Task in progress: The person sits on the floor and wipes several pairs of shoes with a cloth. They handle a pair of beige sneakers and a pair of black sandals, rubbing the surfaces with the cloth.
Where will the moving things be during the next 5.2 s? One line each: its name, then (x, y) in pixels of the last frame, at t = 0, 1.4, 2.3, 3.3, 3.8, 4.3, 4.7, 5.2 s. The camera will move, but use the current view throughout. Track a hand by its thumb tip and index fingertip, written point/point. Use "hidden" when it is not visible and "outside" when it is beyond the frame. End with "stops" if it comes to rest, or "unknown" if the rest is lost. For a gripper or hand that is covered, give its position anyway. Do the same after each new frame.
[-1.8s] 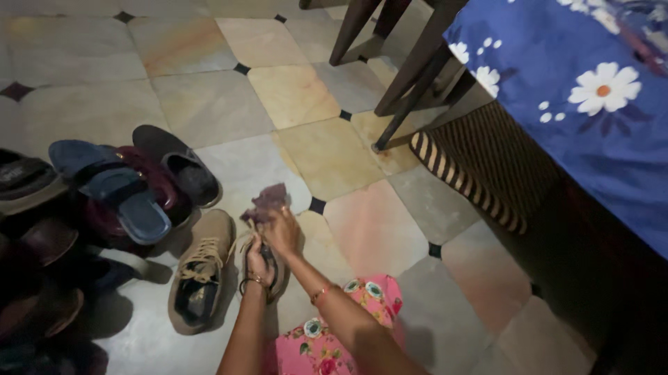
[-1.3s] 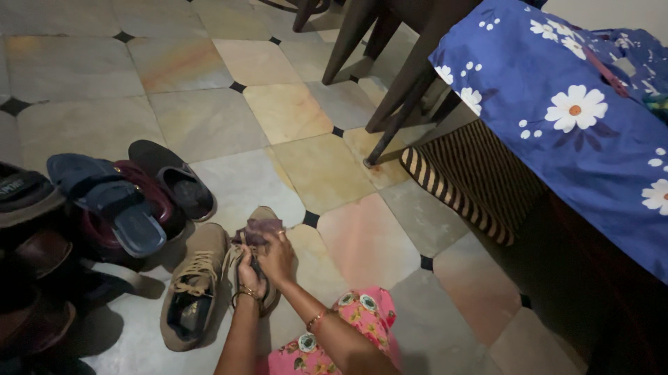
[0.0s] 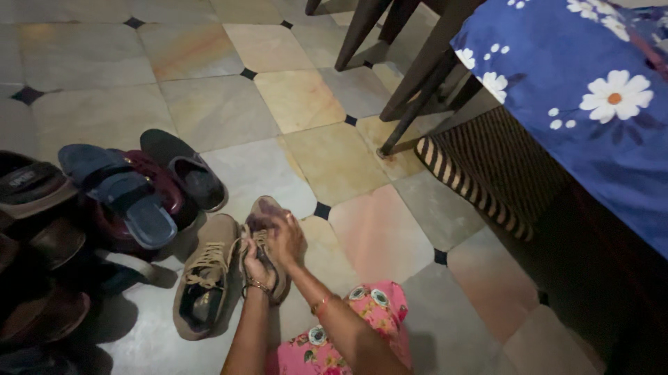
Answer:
purple-brown cloth: (267, 216) (317, 229) (317, 253) stops
beige sneaker: (265, 248) (273, 245) (280, 261) (5, 326) outside outside outside outside
beige sneaker: (207, 275) (207, 275) (218, 277) outside outside hidden hidden hidden
left hand: (249, 240)/(262, 229) (265, 232)/(278, 231) (198, 328)/(194, 316) outside outside outside outside outside
right hand: (271, 228)/(270, 215) (318, 245)/(326, 234) (264, 325)/(283, 304) outside/(114, 367) outside outside outside outside

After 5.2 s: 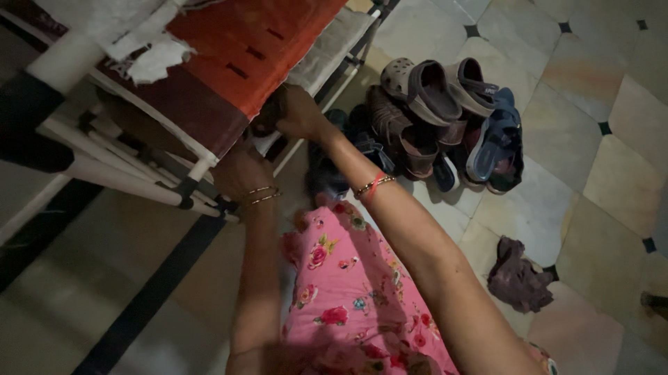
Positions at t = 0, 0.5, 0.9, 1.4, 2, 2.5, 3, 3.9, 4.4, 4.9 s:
purple-brown cloth: (519, 277) (519, 277) (519, 277) (519, 277) (519, 277) (519, 277) (516, 298) (522, 250) (477, 233) (475, 213)
beige sneaker: (267, 115) (262, 113) (254, 116) (254, 116) (254, 116) (254, 116) (254, 116) (254, 116) hidden hidden
beige sneaker: (141, 127) (186, 141) (217, 151) (217, 151) (217, 151) (217, 151) (217, 151) (217, 151) hidden hidden
black strapped sandal: (369, 144) (369, 144) (369, 144) (369, 144) (381, 181) (421, 189) (622, 288) (562, 289) (513, 265) (517, 269)
black strapped sandal: (327, 169) (327, 169) (327, 169) (323, 148) (322, 149) (330, 159) (476, 196) (501, 248) stops
brown leather sandal: (402, 133) (402, 133) (402, 133) (398, 137) (412, 151) (411, 146) (449, 188) stops
left hand: (252, 149)/(233, 135) (246, 149)/(232, 142) (312, 166)/(315, 157) (338, 175)/(327, 166) (343, 163)/(332, 168) (349, 133)/(336, 134) (473, 215)/(453, 211) (470, 293)/(467, 270) (468, 282)/(467, 267) (462, 280)/(458, 265)
right hand: (264, 124)/(259, 100) (259, 123)/(260, 89) (367, 129)/(378, 116) (406, 160)/(415, 156) (417, 163)/(424, 162) (416, 159)/(425, 155) (499, 263)/(517, 261) (524, 265)/(545, 255) (481, 246)/(487, 234) (473, 228)/(479, 219)

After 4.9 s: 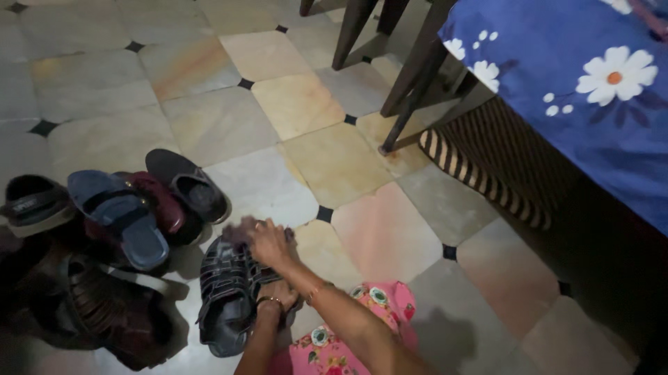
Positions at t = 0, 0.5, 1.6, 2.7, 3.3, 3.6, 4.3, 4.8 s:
purple-brown cloth: (246, 231) (257, 244) (265, 257) (258, 250) (251, 236) (241, 250) (239, 250) (271, 254)
left hand: (300, 285)/(290, 274) (298, 287)/(288, 277) (275, 284)/(274, 278) (278, 277)/(274, 269) (277, 278)/(273, 264) (279, 278)/(276, 261) (279, 275)/(275, 259) (276, 275)/(273, 265)
right hand: (254, 247)/(251, 234) (259, 257)/(250, 239) (274, 267)/(268, 251) (264, 261)/(256, 250) (247, 248)/(248, 248) (230, 267)/(239, 262) (250, 264)/(241, 255) (242, 274)/(243, 272)

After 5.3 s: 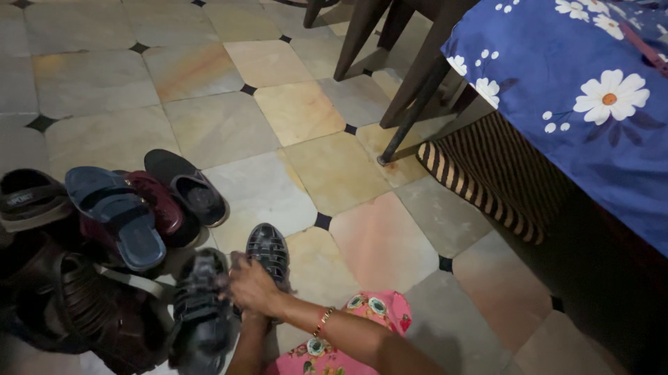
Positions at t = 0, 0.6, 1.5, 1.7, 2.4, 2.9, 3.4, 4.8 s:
purple-brown cloth: (232, 273) (242, 239) (246, 238) (250, 228) (255, 255) (240, 222) (265, 233) (235, 220)
black strapped sandal: (267, 269) (261, 275) (259, 277) (257, 272) (254, 266) (249, 268) (248, 263) (254, 270)
left hand: (267, 292)/(263, 283) (269, 282)/(265, 276) (269, 285)/(264, 279) (269, 284)/(265, 279) (271, 276)/(267, 273) (260, 270)/(256, 266) (261, 269)/(259, 270) (267, 274)/(262, 272)
right hand: (229, 292)/(235, 287) (241, 245)/(247, 235) (256, 250)/(254, 234) (259, 240)/(255, 223) (273, 268)/(269, 244) (253, 231)/(250, 220) (269, 242)/(271, 235) (247, 230)/(238, 212)

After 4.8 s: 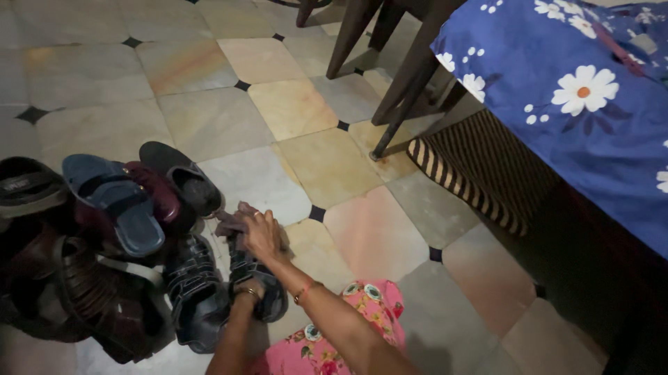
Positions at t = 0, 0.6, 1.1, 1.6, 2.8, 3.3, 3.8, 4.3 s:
purple-brown cloth: (236, 221) (258, 234) (260, 275) (253, 241) (263, 274) (255, 238) (283, 282) (266, 260)
black strapped sandal: (254, 271) (254, 268) (252, 260) (255, 273) (254, 263) (259, 266) (262, 258) (256, 262)
left hand: (267, 274)/(262, 272) (267, 275)/(260, 274) (270, 266)/(265, 259) (268, 265)/(262, 255) (275, 267)/(270, 250) (274, 267)/(268, 248) stops
right hand: (248, 231)/(239, 213) (272, 247)/(260, 229) (276, 299)/(270, 268) (266, 257)/(255, 227) (274, 298)/(264, 276) (259, 258)/(262, 245) (289, 315)/(289, 291) (276, 281)/(266, 262)

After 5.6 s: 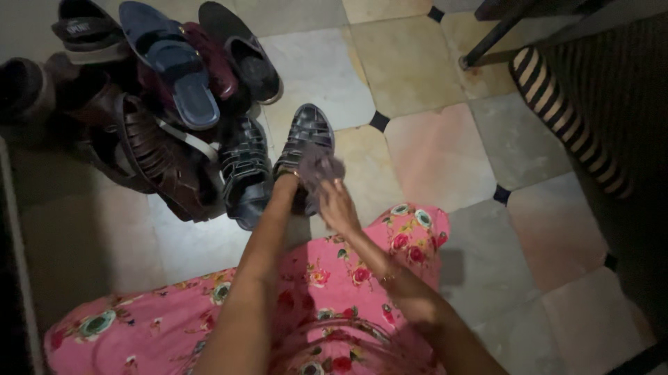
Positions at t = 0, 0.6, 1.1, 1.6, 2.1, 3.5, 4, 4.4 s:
purple-brown cloth: (320, 169) (305, 128) (308, 111) (285, 135) (300, 116) (303, 114) (312, 134) (313, 155)
black strapped sandal: (306, 156) (301, 169) (301, 166) (305, 161) (304, 166) (304, 165) (304, 164) (304, 174)
left hand: (320, 159)/(317, 138) (318, 178)/(311, 159) (307, 173)/(305, 172) (307, 173)/(304, 169) (314, 166)/(311, 157) (309, 173)/(307, 166) (318, 173)/(311, 162) (318, 175)/(316, 160)
right hand: (322, 195)/(319, 177) (301, 153)/(296, 139) (288, 134)/(277, 119) (268, 169)/(272, 170) (289, 130)/(282, 126) (304, 123)/(302, 101) (310, 154)/(308, 132) (317, 169)/(318, 149)

